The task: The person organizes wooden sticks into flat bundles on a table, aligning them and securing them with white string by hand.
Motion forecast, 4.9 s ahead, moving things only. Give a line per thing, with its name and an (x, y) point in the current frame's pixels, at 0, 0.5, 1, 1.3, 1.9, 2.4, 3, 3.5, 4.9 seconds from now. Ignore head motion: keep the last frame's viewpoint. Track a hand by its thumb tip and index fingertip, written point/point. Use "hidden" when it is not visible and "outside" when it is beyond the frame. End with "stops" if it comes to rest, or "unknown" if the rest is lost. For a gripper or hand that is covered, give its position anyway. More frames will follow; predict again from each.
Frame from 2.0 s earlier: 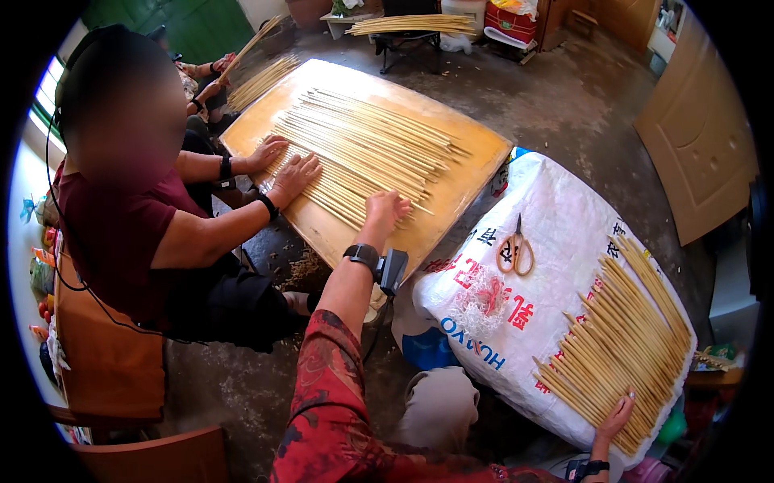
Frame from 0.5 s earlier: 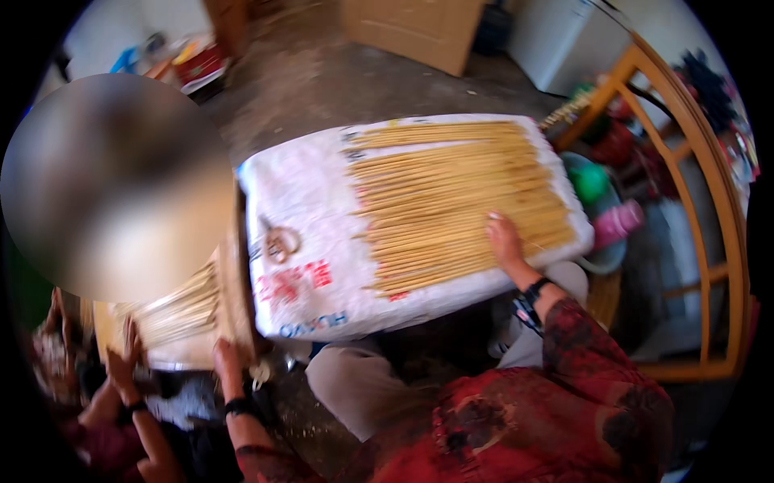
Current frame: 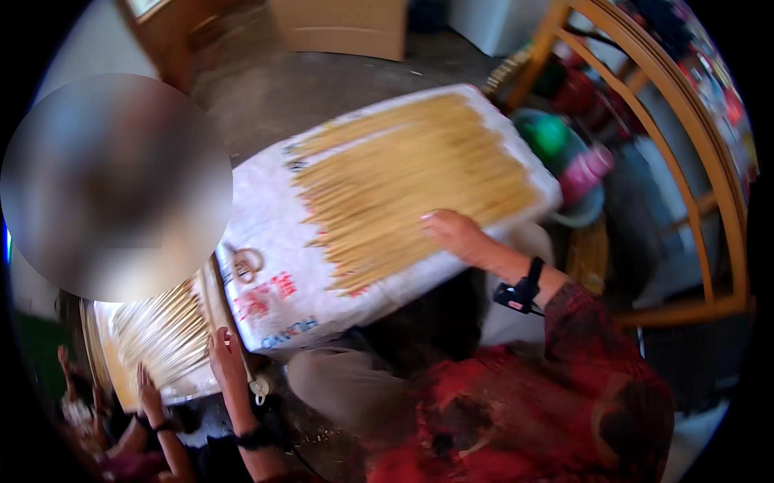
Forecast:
white string with needle: hidden (471, 310) (456, 306) (446, 303) (435, 202) (423, 189) (458, 199) (406, 220) (396, 214)
left hand: (235, 345)/(228, 337) (339, 340)/(337, 331) (501, 331)/(501, 295) (441, 318)/(441, 321) (357, 276)/(359, 280) (344, 263)/(344, 263) (347, 257)/(349, 256) (358, 261)/(359, 263) (362, 243)/(359, 230)
right hand: (426, 239)/(424, 235) (484, 315)/(481, 311) (500, 315)/(498, 316) (503, 196)/(494, 195) (541, 76)/(532, 69) (522, 68)/(517, 62) (510, 66)/(505, 61) (409, 183)/(412, 188) (351, 236)/(350, 231)

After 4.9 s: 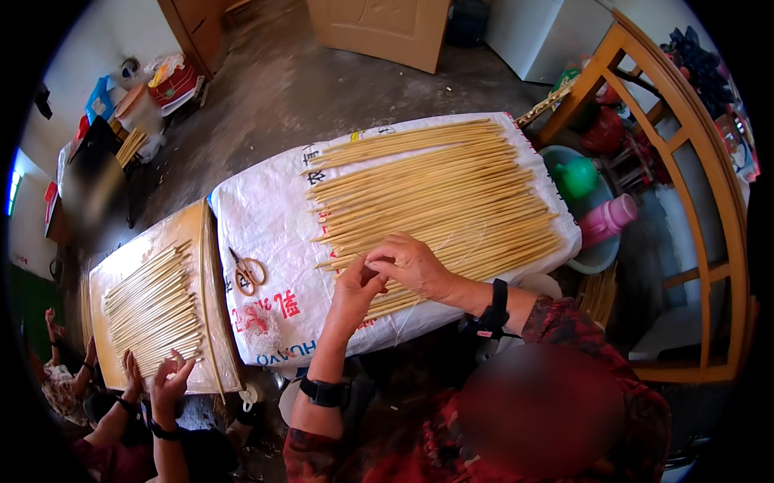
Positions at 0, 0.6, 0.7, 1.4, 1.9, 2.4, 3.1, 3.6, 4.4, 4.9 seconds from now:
white string with needle: (423, 251) (405, 259) (399, 260) (424, 257) (440, 256) (431, 255) (439, 249) (432, 256) (433, 255) (440, 253)
small bunch of wooden sticks: (405, 141) (405, 141) (405, 141) (404, 141) (402, 143) (401, 146) (407, 159) (405, 154) stops
left hand: (383, 274)/(381, 259) (373, 268)/(377, 274) (374, 273)/(375, 277) (387, 274)/(385, 277) (386, 277)/(388, 277) (382, 286)/(378, 289) (379, 287)/(374, 289) (381, 286)/(377, 290) (380, 296)/(376, 298) (388, 295)/(382, 297)
right hand: (375, 267)/(374, 262) (379, 249)/(376, 246) (391, 235)/(388, 231) (427, 146)/(420, 142) (414, 133)/(405, 127) (401, 145)/(397, 143) (402, 152)/(397, 149) (410, 147)/(406, 148) (417, 155)/(401, 143) (416, 162)/(401, 141)

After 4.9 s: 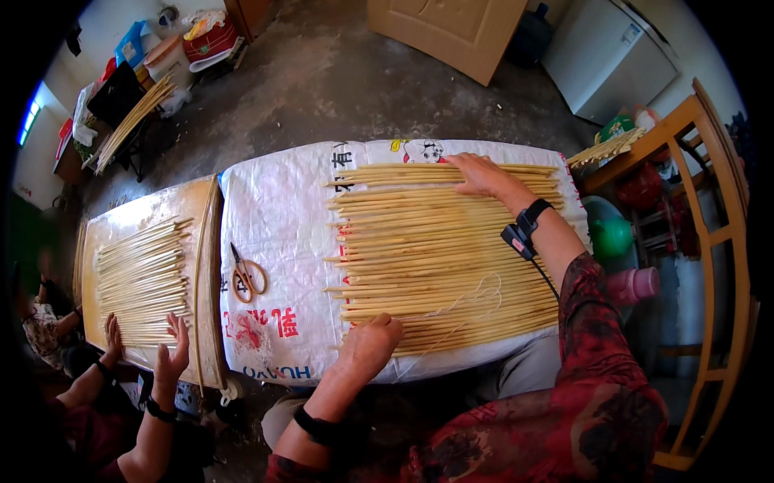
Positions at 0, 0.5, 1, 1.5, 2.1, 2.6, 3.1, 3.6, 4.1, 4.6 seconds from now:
small bunch of wooden sticks: (450, 173) (448, 170) (452, 169) (448, 164) (351, 148) (259, 140) (212, 109) (219, 114) (255, 146) (399, 145)
left hand: (399, 334)/(392, 334) (397, 334)/(393, 335) (397, 347)/(394, 349) (398, 343)/(397, 344) (408, 328)/(409, 326) (396, 336)/(399, 333) (389, 342)/(392, 339) (396, 336)/(398, 331) (400, 327)/(404, 324) (403, 326)/(407, 324)
right hand: (459, 187)/(448, 160) (461, 185)/(451, 158) (464, 173)/(454, 157) (464, 171)/(458, 159) (368, 143)/(363, 144) (237, 146)/(239, 142) (169, 125)/(175, 120) (180, 131)/(185, 126) (243, 151)/(242, 147) (404, 147)/(400, 144)

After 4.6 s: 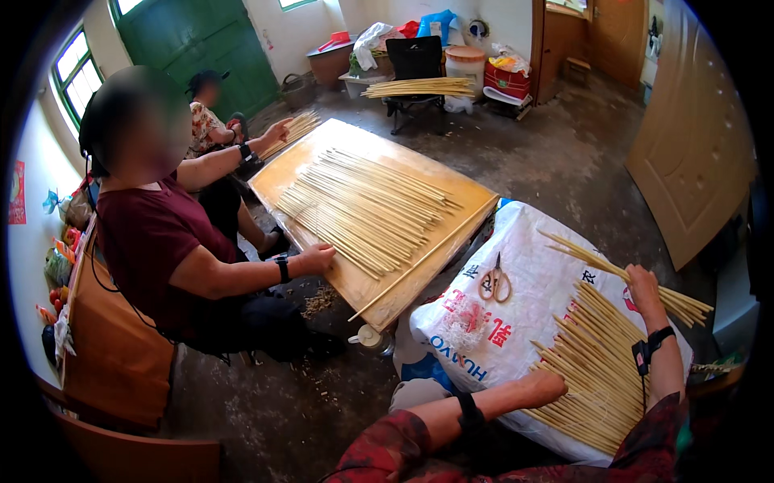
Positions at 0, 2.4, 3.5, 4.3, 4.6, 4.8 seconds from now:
small bunch of wooden sticks: (629, 278) (634, 320) (644, 321) stops
left hand: (553, 392)/(553, 394) (559, 406)/(556, 405) (565, 401)/(563, 402) (570, 403)/(568, 404) (562, 421)/(559, 418) (570, 412)/(568, 409)
right hand: (630, 281)/(630, 278) (641, 333)/(646, 316) unknown

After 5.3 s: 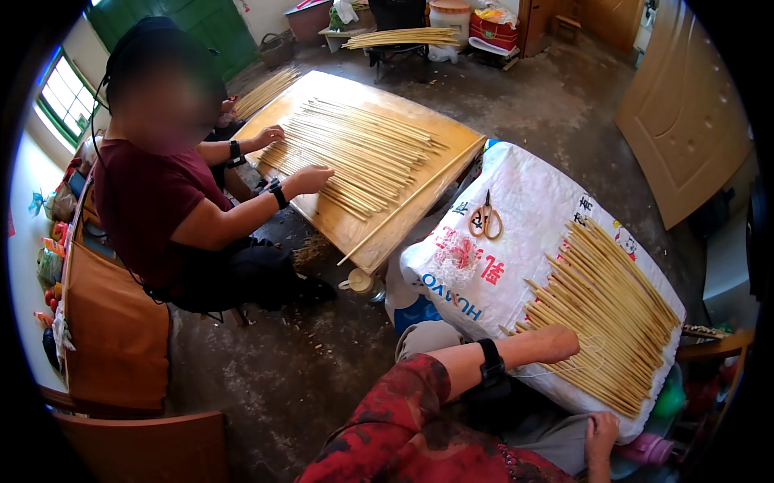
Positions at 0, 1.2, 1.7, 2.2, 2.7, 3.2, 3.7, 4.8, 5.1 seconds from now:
white string with needle: (580, 360) (582, 360) (587, 356) (589, 358) (591, 360) (598, 357) (589, 390) (592, 348) (584, 350)
left hand: (562, 354)/(561, 353) (562, 352)/(559, 352) (564, 351)/(561, 350) (560, 359)/(558, 358) (561, 360)/(557, 355) (593, 357)/(588, 363) (576, 398)/(576, 399) (570, 345)/(566, 342) (562, 350)/(557, 348)
right hand: (591, 422)/(593, 419) (590, 419)/(592, 415) (591, 418)/(592, 416) (591, 422)/(594, 419) (601, 400)/(603, 395) (603, 363)/(600, 354) (607, 391)/(601, 387) (620, 334)/(617, 333) (605, 338)/(600, 337)

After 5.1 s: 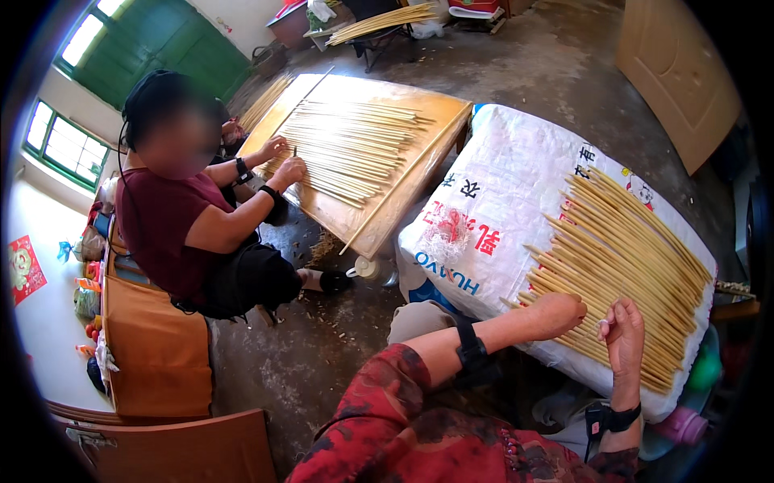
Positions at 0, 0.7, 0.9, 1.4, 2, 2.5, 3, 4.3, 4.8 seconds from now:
white string with needle: (599, 320) (588, 323) (586, 322) (584, 323) (583, 324) (580, 324) stops
left hand: (575, 321)/(570, 319) (568, 326)/(565, 323) (565, 327)/(564, 323) (562, 328)/(563, 325) (563, 332)/(565, 327) (563, 332)/(564, 329) (561, 333)/(562, 329) stops
right hand: (622, 305)/(616, 305) (601, 316)/(597, 317) (598, 318)/(595, 319) (594, 319)/(590, 321) (591, 321)/(587, 324) (589, 321)/(584, 325) stops

